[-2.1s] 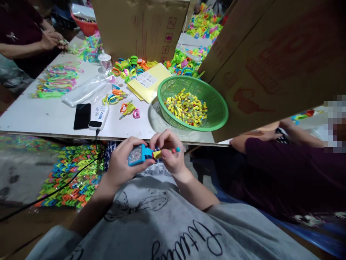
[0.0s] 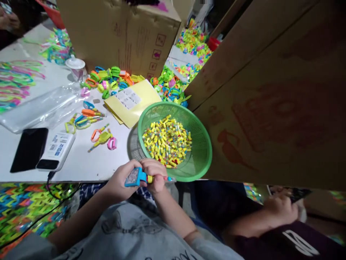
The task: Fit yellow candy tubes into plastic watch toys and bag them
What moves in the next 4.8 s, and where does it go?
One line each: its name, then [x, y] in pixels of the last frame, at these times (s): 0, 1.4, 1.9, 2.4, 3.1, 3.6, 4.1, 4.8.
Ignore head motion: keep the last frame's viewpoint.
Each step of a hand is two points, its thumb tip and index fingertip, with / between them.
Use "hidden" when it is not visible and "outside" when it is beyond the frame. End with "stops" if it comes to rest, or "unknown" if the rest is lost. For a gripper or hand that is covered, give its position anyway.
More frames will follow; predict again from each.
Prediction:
blue plastic watch toy: [134, 177] [102, 158] [103, 153] stops
yellow candy tube: [161, 179] hidden [116, 151] stops
blue plastic watch toy: hidden hidden hidden [79, 180] [114, 191] [114, 189] [112, 195] [91, 175]
yellow candy tube: hidden hidden hidden hidden [133, 186] [131, 186] [134, 185] [108, 163]
left hand: [145, 182]/[139, 175] [101, 160]/[101, 150] [101, 161]/[100, 152] [67, 178]/[89, 165] [124, 199]/[119, 185] [124, 195]/[118, 183] [123, 200]/[117, 189] [101, 173]/[98, 169]
right hand: [157, 177]/[149, 181] [116, 81]/[118, 80] unknown

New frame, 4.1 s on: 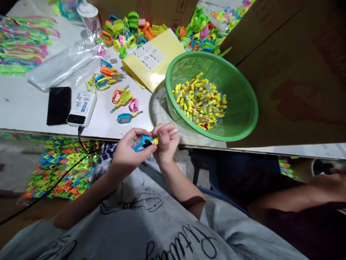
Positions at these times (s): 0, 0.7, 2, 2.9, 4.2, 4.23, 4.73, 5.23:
blue plastic watch toy: [143, 143] [118, 129] [125, 117] [118, 117] stops
yellow candy tube: [164, 136] [132, 120] hidden [133, 118] stops
green plastic watch toy: hidden hidden hidden [128, 139] [136, 141] stops
yellow candy tube: hidden hidden hidden [149, 132] [161, 132] [161, 132] [160, 131] [155, 134]
left hand: [156, 146]/[149, 136] [127, 126]/[124, 122] [118, 122]/[119, 114] [122, 127]/[128, 131] [146, 150]/[137, 134] [146, 151]/[136, 135] [148, 144]/[143, 133] [148, 149]/[142, 140]
right hand: [160, 129]/[159, 137] [213, 90]/[205, 86] unknown

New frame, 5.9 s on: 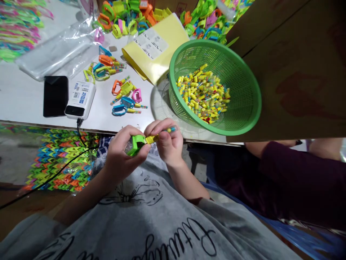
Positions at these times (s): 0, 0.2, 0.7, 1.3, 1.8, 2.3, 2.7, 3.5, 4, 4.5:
green plastic watch toy: [137, 144] [137, 142] [133, 131] [131, 112] [133, 113] [134, 113] [131, 116] stops
yellow candy tube: [160, 135] [159, 133] [150, 123] [142, 110] stops
yellow plastic watch toy: hidden hidden hidden hidden hidden hidden [135, 48] [137, 121] [131, 128] [142, 142]
yellow candy tube: hidden hidden hidden hidden hidden hidden [148, 76] [149, 123] [154, 124] [156, 133]
green plastic watch toy: hidden hidden hidden hidden hidden hidden [128, 63] [129, 139] [130, 143] [131, 146]
left hand: [148, 143]/[143, 141] [147, 141]/[143, 141] [139, 128]/[137, 128] [135, 121]/[139, 110] [135, 119]/[135, 105] [136, 119]/[138, 107] [119, 113]/[116, 97] [128, 119]/[128, 116] [137, 131]/[134, 121] [145, 151]/[147, 140]
right hand: [162, 132]/[152, 133] [161, 130]/[154, 132] [154, 124]/[150, 110] [192, 96]/[192, 96] unknown

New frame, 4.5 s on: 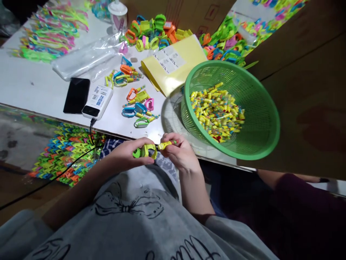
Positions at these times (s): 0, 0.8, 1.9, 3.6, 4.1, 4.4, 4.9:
yellow plastic watch toy: [149, 151] [150, 154] [162, 176] hidden [160, 90] stops
yellow candy tube: [165, 145] [164, 142] [178, 154] hidden [166, 101] stops
green plastic watch toy: [137, 153] [138, 156] [149, 169] hidden [149, 140] [143, 132] [137, 140]
yellow candy tube: hidden hidden hidden hidden hidden [213, 96] [158, 141]
left hand: [151, 161]/[154, 149] [152, 161]/[153, 155] [169, 177]/[159, 180] unknown
right hand: [166, 147]/[164, 141] [158, 143]/[157, 145] [169, 144]/[167, 164] [171, 127]/[171, 119] [207, 103]/[200, 100] [212, 93]/[211, 91] [139, 149]/[142, 142]

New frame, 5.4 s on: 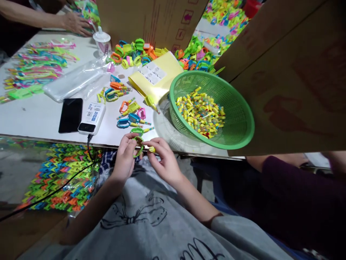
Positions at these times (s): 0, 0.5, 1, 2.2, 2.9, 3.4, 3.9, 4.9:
green plastic watch toy: [138, 148] [141, 154] [142, 153] [146, 144] [141, 98] stops
yellow candy tube: [151, 149] [165, 148] [162, 147] [161, 145] [141, 107] stops
green plastic watch toy: hidden hidden hidden hidden hidden hidden [189, 37] [146, 157]
left hand: [139, 139]/[137, 136] [151, 157]/[147, 147] [154, 158]/[149, 149] [148, 151]/[142, 128] [128, 128]/[126, 117] [125, 128]/[125, 119] [125, 129]/[122, 116] [151, 153]/[148, 151]
right hand: [150, 151]/[143, 146] [159, 153]/[162, 148] [161, 150]/[155, 147] [156, 146]/[153, 143] [190, 122]/[188, 116] [208, 52]/[202, 58] [190, 46]/[195, 47] [169, 171]/[174, 159]

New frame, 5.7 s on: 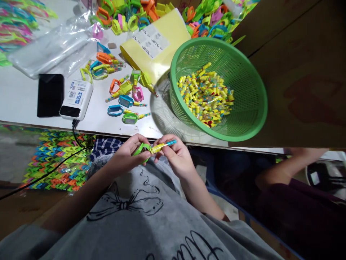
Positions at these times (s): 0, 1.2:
right hand: [163, 146]/[160, 142] [158, 141]/[159, 142]

